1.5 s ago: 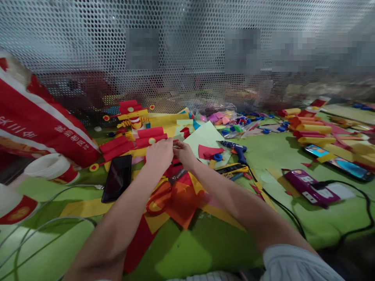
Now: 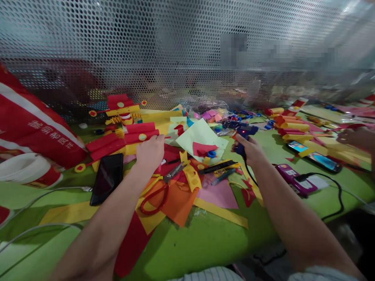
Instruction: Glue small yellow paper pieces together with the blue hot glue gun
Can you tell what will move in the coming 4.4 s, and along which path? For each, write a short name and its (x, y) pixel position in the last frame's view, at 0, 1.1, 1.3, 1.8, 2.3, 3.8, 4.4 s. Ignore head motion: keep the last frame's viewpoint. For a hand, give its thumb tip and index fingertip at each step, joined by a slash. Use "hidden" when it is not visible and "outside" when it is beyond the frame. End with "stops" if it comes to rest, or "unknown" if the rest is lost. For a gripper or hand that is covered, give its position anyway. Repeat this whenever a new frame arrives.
blue hot glue gun: (243, 134) (193, 144) (193, 145) (193, 145) (193, 145) (230, 147) (230, 147)
right hand: (232, 133)/(237, 139) (187, 155)/(189, 156) (187, 154)/(188, 155) (188, 154)/(189, 154) (189, 154)/(189, 155) (205, 143)/(207, 147) (167, 147)/(166, 149)

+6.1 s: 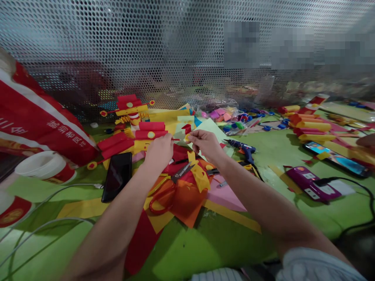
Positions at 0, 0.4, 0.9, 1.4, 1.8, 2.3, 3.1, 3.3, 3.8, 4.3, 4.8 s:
small yellow paper circle: (187, 138) (183, 140) (178, 140) (178, 139) (177, 137) (177, 138) (177, 138) (177, 138) (181, 141) stops
right hand: (185, 136)/(188, 138) (176, 140)/(183, 142) (176, 140)/(182, 141) (177, 139)/(182, 141) (177, 139)/(183, 135) (175, 140)/(181, 131) (178, 141)/(179, 128) (178, 142)/(179, 128) (188, 142)/(187, 130) (210, 167)/(207, 164) (210, 167)/(208, 167)

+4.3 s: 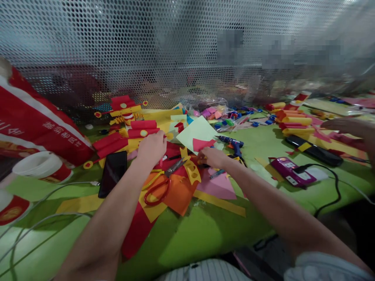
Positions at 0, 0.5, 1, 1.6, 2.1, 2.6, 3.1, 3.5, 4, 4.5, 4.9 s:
blue hot glue gun: (232, 143) (232, 143) (232, 143) (232, 143) (233, 143) (236, 138) (252, 128) (192, 165) (193, 164) (191, 160) (204, 153)
small yellow paper circle: hidden hidden hidden (186, 180) (175, 171) (171, 169) (168, 174) (175, 176) (178, 182) (181, 180) (164, 168)
left hand: (164, 139)/(162, 139) (162, 141)/(164, 135) (157, 153)/(158, 151) (184, 185)/(185, 188) (175, 175)/(172, 177) (170, 174)/(168, 175) (168, 177)/(162, 178) (174, 178)/(170, 182) (179, 179)/(175, 182) (184, 180)/(179, 185) (164, 171)/(162, 172)
right hand: (201, 161)/(198, 159) (201, 162)/(199, 162) (203, 155)/(201, 155) (188, 184)/(184, 175) (231, 144)/(237, 150) (234, 146)/(237, 143) (232, 142)/(234, 141) (180, 182)/(183, 177) (182, 179)/(185, 177) (182, 179)/(187, 181) (196, 170)/(194, 166)

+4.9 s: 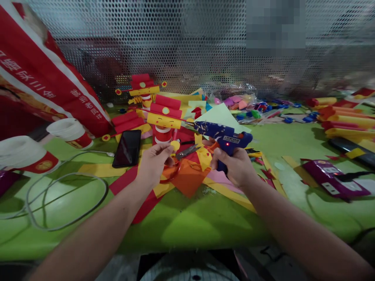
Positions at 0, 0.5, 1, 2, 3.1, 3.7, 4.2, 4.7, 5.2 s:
blue hot glue gun: (223, 135) (211, 148) (210, 148) (207, 149) (209, 147) (239, 129) (242, 132) stops
small yellow paper circle: (175, 145) (170, 140) (170, 141) (171, 141) (170, 141) (170, 141) (169, 139) (163, 136) (168, 139)
left hand: (175, 148)/(173, 150) (168, 145)/(168, 145) (169, 145)/(169, 146) (169, 145)/(169, 146) (169, 145)/(169, 146) (169, 145)/(168, 145) (167, 144)/(167, 143) (162, 141)/(162, 141) (168, 144)/(167, 143)
right hand: (211, 150)/(208, 147) (201, 159)/(204, 160) (201, 159)/(203, 160) (197, 160)/(205, 162) (198, 159)/(205, 161) (227, 134)/(230, 142) unknown

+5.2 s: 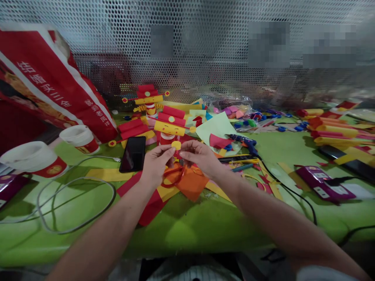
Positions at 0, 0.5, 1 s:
small yellow paper circle: (176, 145) (179, 147) (177, 153)
left hand: (176, 150)/(174, 150) (172, 147)/(177, 158) (176, 151)/(173, 157)

